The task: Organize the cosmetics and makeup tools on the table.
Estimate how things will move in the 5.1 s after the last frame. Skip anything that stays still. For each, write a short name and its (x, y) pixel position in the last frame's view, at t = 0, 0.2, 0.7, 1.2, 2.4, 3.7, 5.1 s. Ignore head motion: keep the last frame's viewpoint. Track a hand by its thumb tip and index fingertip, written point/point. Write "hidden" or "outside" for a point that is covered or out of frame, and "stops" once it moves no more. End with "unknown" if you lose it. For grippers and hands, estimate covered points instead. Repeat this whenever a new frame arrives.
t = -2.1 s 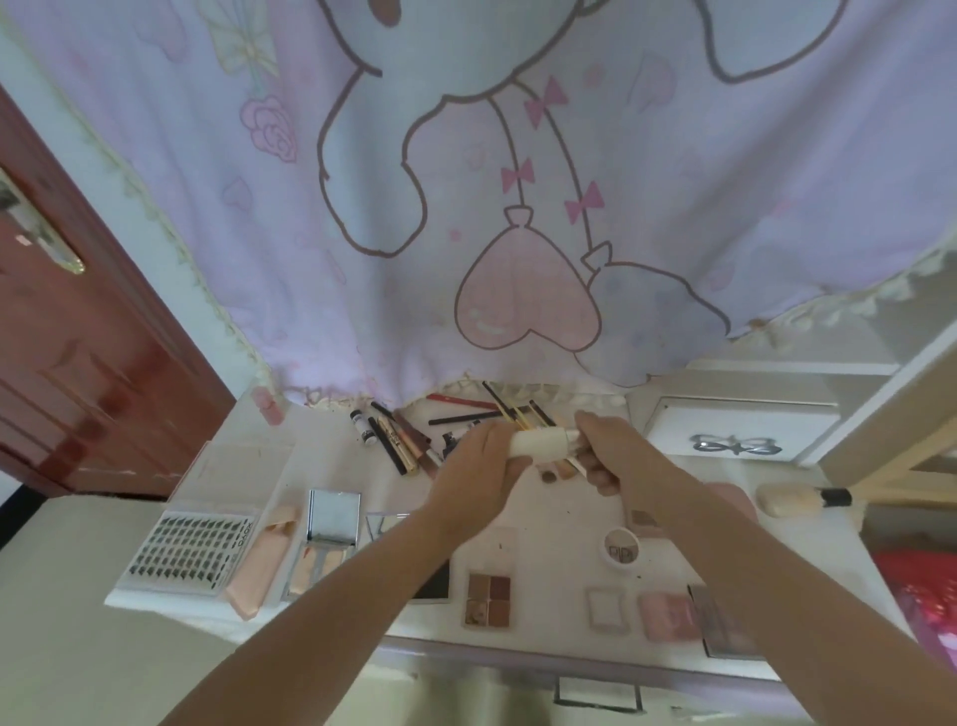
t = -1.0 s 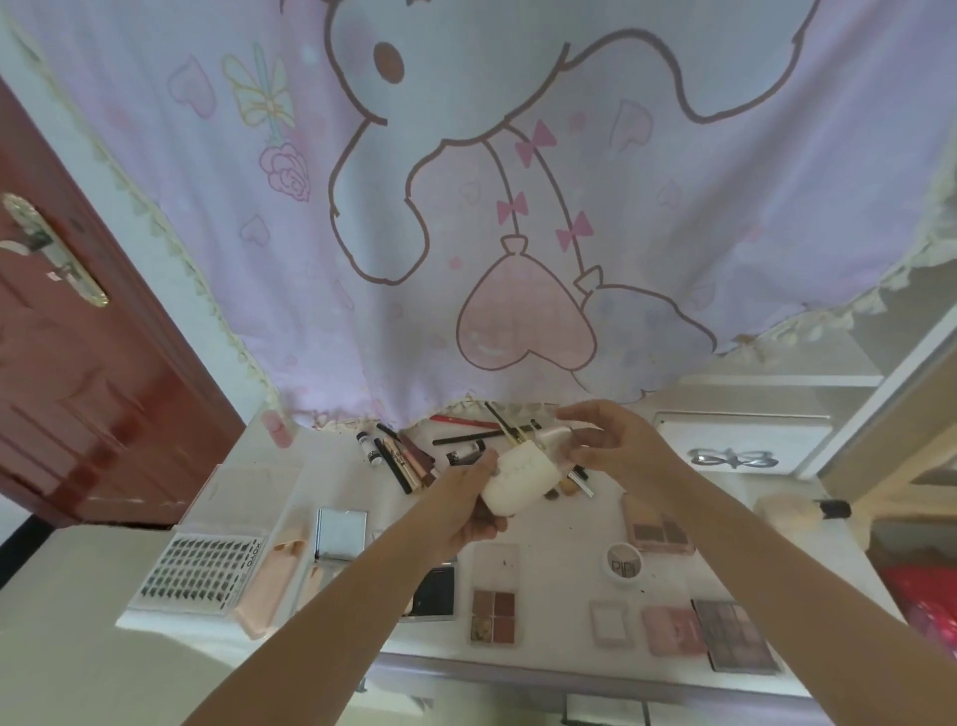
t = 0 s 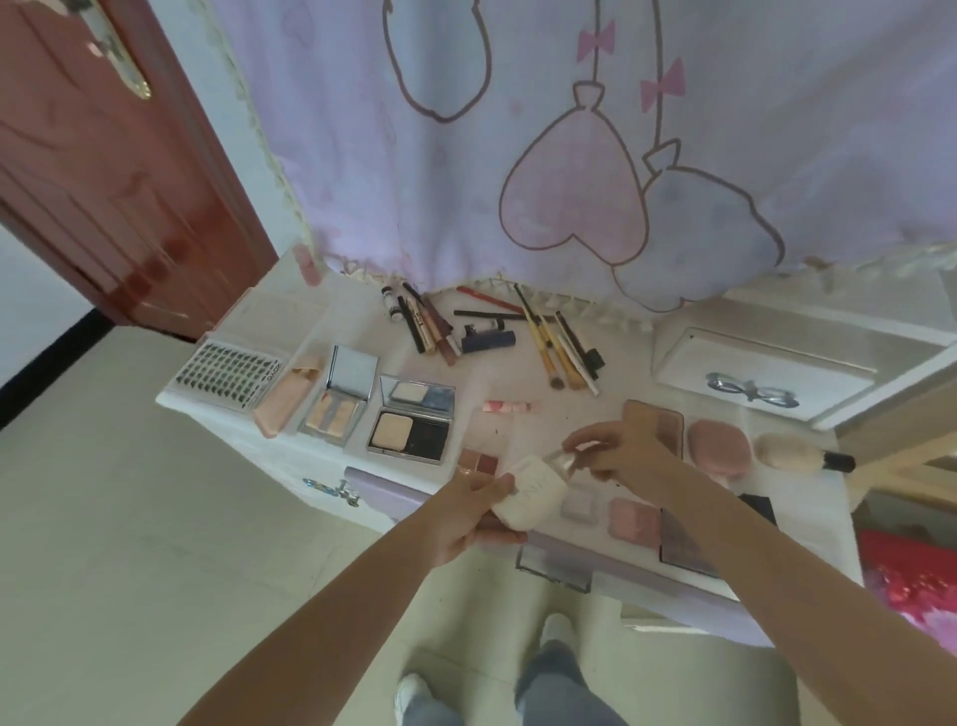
cream white cosmetic bottle: (534, 491) (554, 486) (549, 475) stops
small clear square compact: (580, 504) (580, 504) (580, 504) (580, 504) (663, 335) (625, 384) (596, 510)
left hand: (514, 481)/(526, 494) (532, 498)/(538, 497) (528, 491)/(530, 511) (516, 513)/(509, 516) (637, 333)/(650, 321) (593, 403)/(605, 380) (560, 521)/(554, 516)
right hand: (582, 465)/(563, 456) (567, 454)/(563, 459) (558, 446)/(549, 451) (572, 461)/(562, 453) (676, 362)/(657, 338) (647, 347)/(629, 354) (628, 522)/(621, 485)

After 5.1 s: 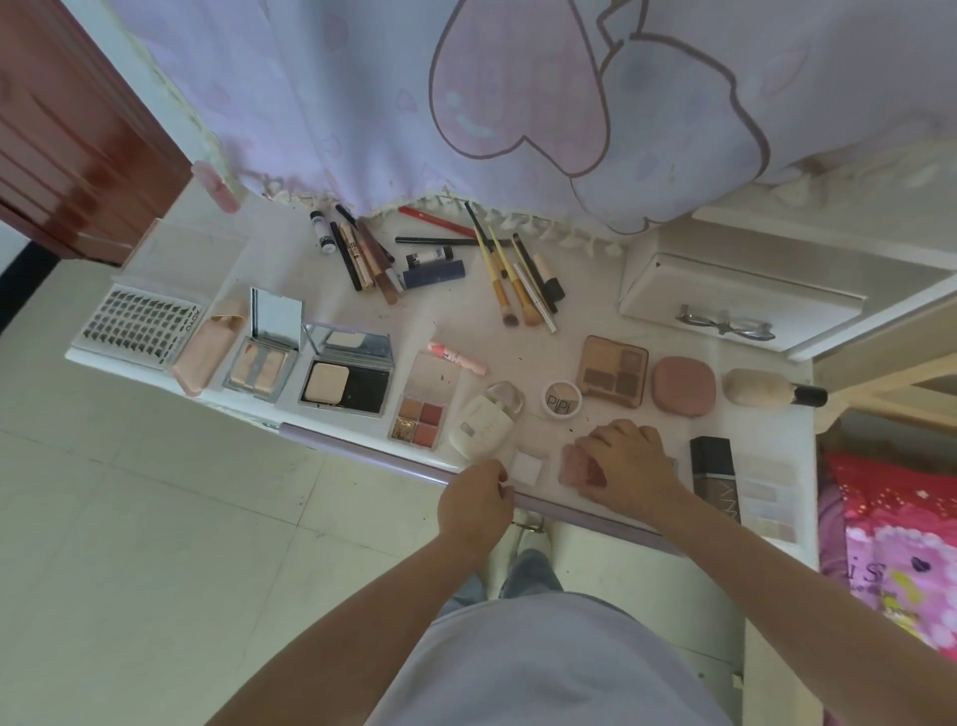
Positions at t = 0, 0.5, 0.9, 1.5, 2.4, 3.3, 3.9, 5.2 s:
pink two-tone blush palette: (579, 467) (574, 418) (611, 262) (633, 128) (647, 189) (634, 268) (615, 406) (595, 480)
dark nine-pan eyeshadow palette: (661, 490) (661, 490) (661, 490) (661, 490) (661, 490) (661, 490) (661, 490) (642, 480)
left hand: (503, 473)/(500, 467) (551, 398)/(557, 405) (575, 263)/(588, 255) (598, 175)/(613, 104) (619, 254)/(625, 143) (637, 273)/(619, 241) (574, 431)/(582, 399) (564, 490)/(555, 475)
right hand: (577, 471)/(574, 431) (587, 439)/(577, 412) (634, 277)/(614, 254) (641, 197)/(653, 169) (649, 216)/(648, 161) (623, 254)/(627, 273) (658, 328)/(642, 373) (629, 495)/(630, 436)

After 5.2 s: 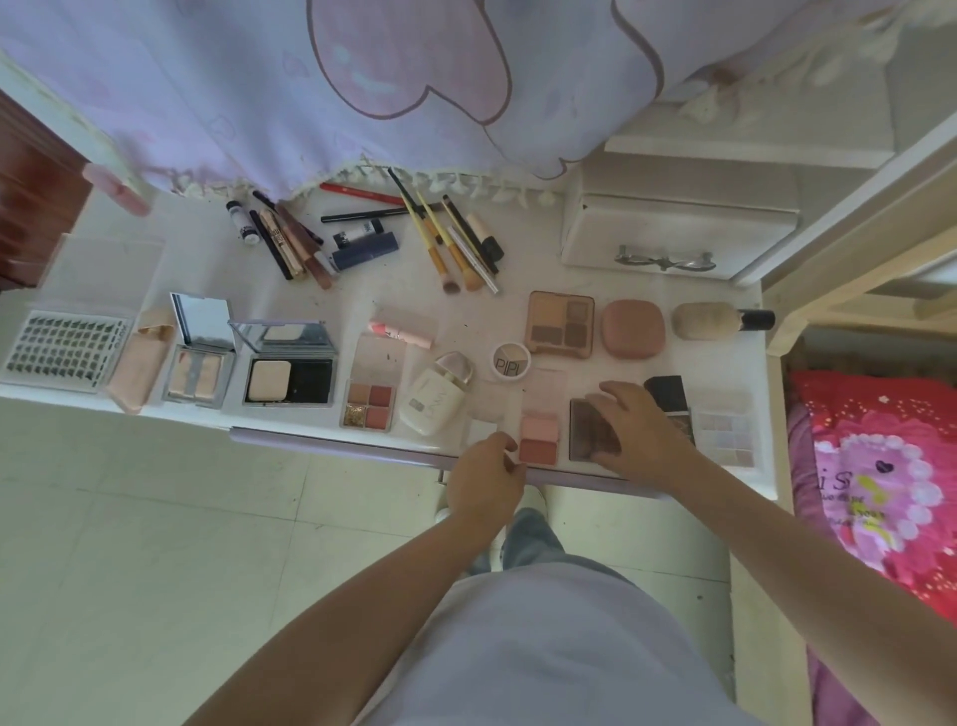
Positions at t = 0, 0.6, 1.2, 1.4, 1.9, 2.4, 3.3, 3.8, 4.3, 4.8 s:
dark nine-pan eyeshadow palette: (594, 430) (579, 332) (595, 194) (632, 265) (784, 432) (668, 464) (618, 459) (633, 465) stops
square NARS foundation bottle: (679, 427) (679, 427) (679, 427) (679, 427) (679, 427) (679, 427) (679, 427) (679, 427) (688, 443) (733, 399)
black square bottle cap: (667, 392) (667, 392) (667, 392) (667, 392) (667, 392) (667, 392) (667, 392) (682, 393) (698, 393) (775, 363)
left hand: (519, 451)/(511, 437) (547, 300)/(557, 284) (556, 238)/(547, 215) (578, 286)/(570, 262) (658, 403)/(667, 378) (605, 468)/(603, 435) (581, 477)/(576, 486) (582, 487)/(588, 493) (676, 469)/(642, 448) (745, 398)/(688, 376)
right hand: (585, 445)/(581, 387) (569, 371)/(561, 303) (600, 252)/(606, 201) (625, 294)/(615, 240) (717, 386)/(692, 377) (660, 379)/(634, 386) (633, 360)/(649, 384) (645, 394)/(649, 375) (688, 385)/(677, 378) (749, 313)/(766, 365)

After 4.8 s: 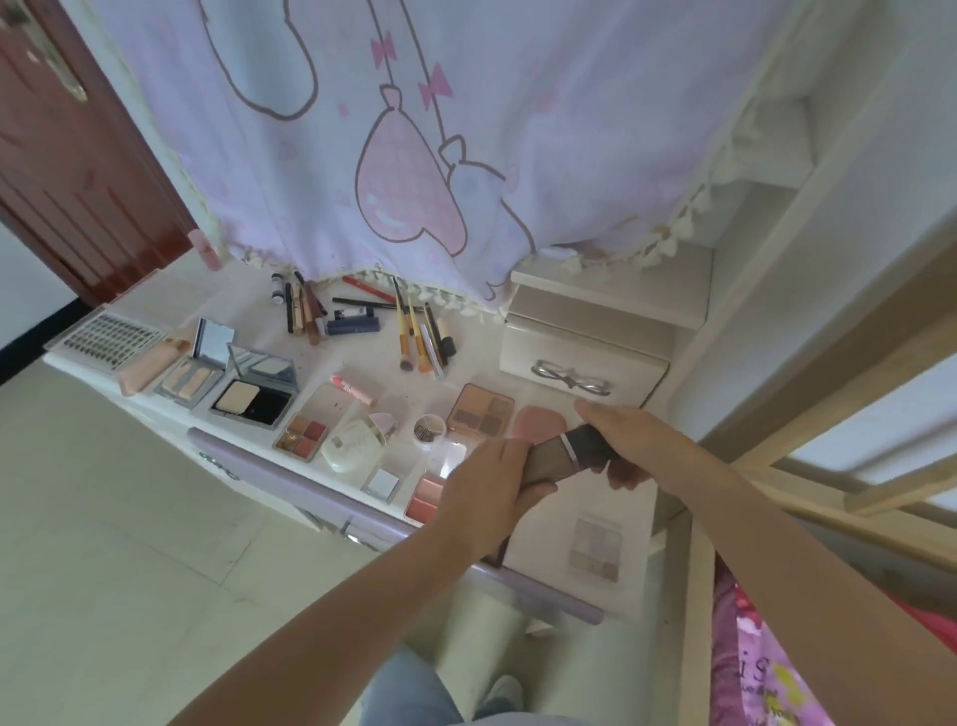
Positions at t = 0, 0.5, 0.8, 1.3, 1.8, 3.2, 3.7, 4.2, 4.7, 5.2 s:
square NARS foundation bottle: (544, 463) (529, 449) (475, 449) (525, 486) (531, 519) (542, 520) stops
black square bottle cap: (589, 446) (573, 439) (644, 397) (592, 450) (589, 475) (553, 501) stops
clear pastel eyeshadow palette: (595, 546) (595, 546) (595, 546) (595, 546) (595, 546) hidden hidden (594, 548) (639, 554) (691, 538)
left hand: (557, 466)/(530, 448) (549, 452)/(508, 455) (475, 447)/(457, 453) (532, 470)/(514, 478) (534, 509)/(524, 505) (465, 553)/(458, 500) (453, 613)/(458, 548) (484, 615)/(497, 571) (611, 582)/(619, 522) (624, 561)/(634, 486)
right hand: (572, 402)/(579, 445) (567, 401)/(578, 425) (634, 365)/(636, 390) (577, 454)/(577, 411) (565, 482)/(557, 456) (542, 530)/(551, 476) (561, 542)/(566, 494) (583, 576)/(592, 507) (610, 596)/(607, 526) (631, 563)/(628, 500)

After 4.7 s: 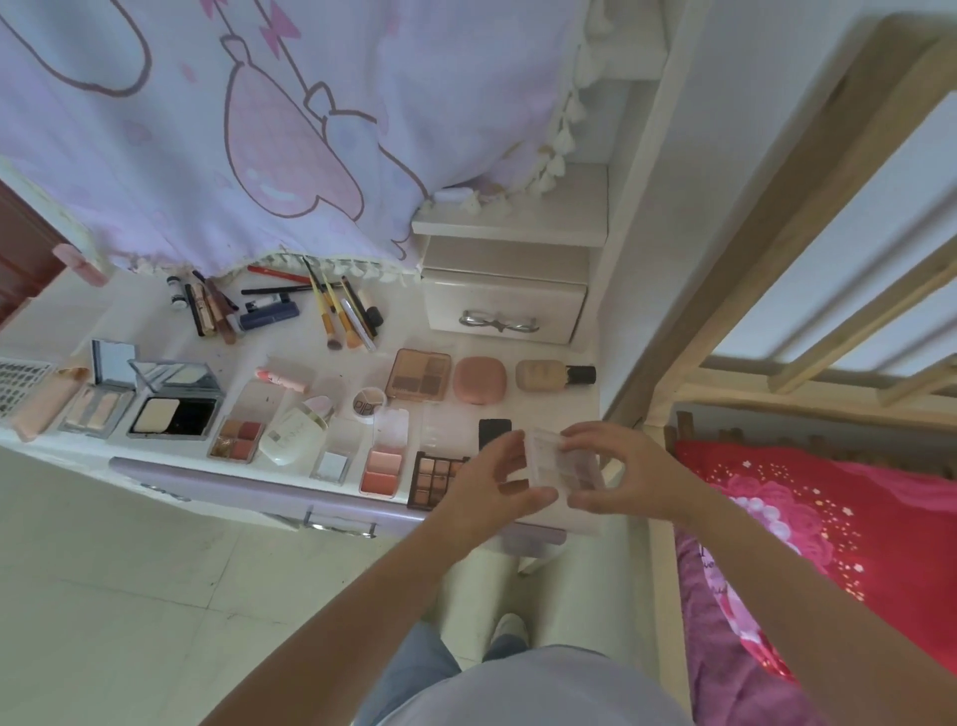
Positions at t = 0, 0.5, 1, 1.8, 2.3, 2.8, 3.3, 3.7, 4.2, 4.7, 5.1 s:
clear pastel eyeshadow palette: (562, 464) (573, 431) (565, 458) (546, 505) (547, 486) stops
rounded beige foundation bottle with black cap: (552, 376) (552, 376) (552, 376) (552, 376) (552, 376) (548, 373) (571, 361) (593, 288) (597, 275) (594, 252) (572, 240)
left hand: (554, 499)/(552, 442) (554, 475)/(554, 404) (543, 494)/(539, 434) (528, 519)/(520, 503) (523, 508)/(505, 497) (525, 506)/(505, 487) (578, 386)/(559, 356) (581, 300)/(569, 269) (592, 297)/(578, 287) (585, 239)/(584, 253) (560, 306)/(541, 263)
right hand: (554, 512)/(545, 450) (564, 476)/(554, 420) (592, 404)/(579, 410) (582, 447)/(571, 455) (569, 418)/(573, 439) (572, 385)/(572, 368) (587, 365)/(594, 369) (614, 272)/(608, 275) (623, 225)/(627, 250) (625, 203)/(624, 198) (602, 186)/(609, 211)

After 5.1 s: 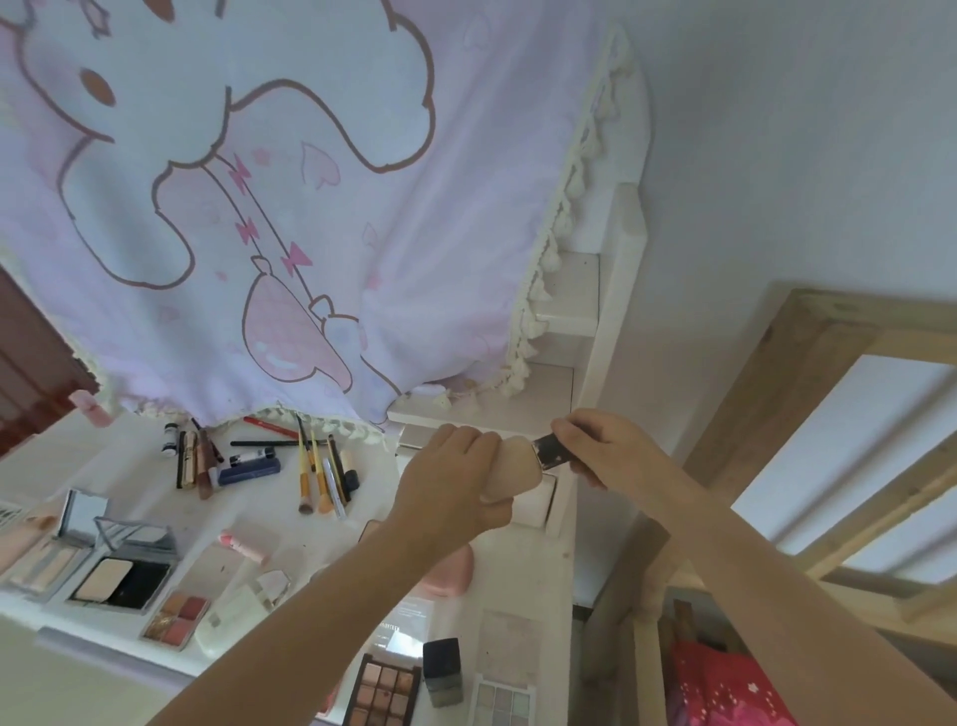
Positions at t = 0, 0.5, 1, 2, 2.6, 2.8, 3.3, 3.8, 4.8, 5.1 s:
rounded beige foundation bottle with black cap: (519, 466) (514, 445) (516, 441) (521, 457) (546, 525) (531, 546) (518, 540) (516, 541) hidden hidden
rounded pink compact: (447, 572) (447, 572) (447, 572) (447, 572) (447, 572) (447, 572) (447, 572) (447, 572) (388, 489) (380, 500)
left hand: (506, 530)/(492, 480) (512, 468)/(500, 418) (512, 464)/(499, 415) (523, 480)/(508, 426) (489, 541)/(479, 493) (447, 556)/(439, 527) (425, 565)/(423, 543) (410, 562)/(410, 540) (355, 509)/(376, 457) (342, 523)/(370, 465)
right hand: (547, 419)/(550, 446) (542, 396)/(536, 423) (546, 410)/(544, 420) (550, 443)/(554, 413) (534, 543)/(542, 518) (519, 560)/(529, 548) (505, 545)/(517, 532) (490, 594)/(495, 591) (347, 520)/(364, 460) (335, 524)/(362, 468)

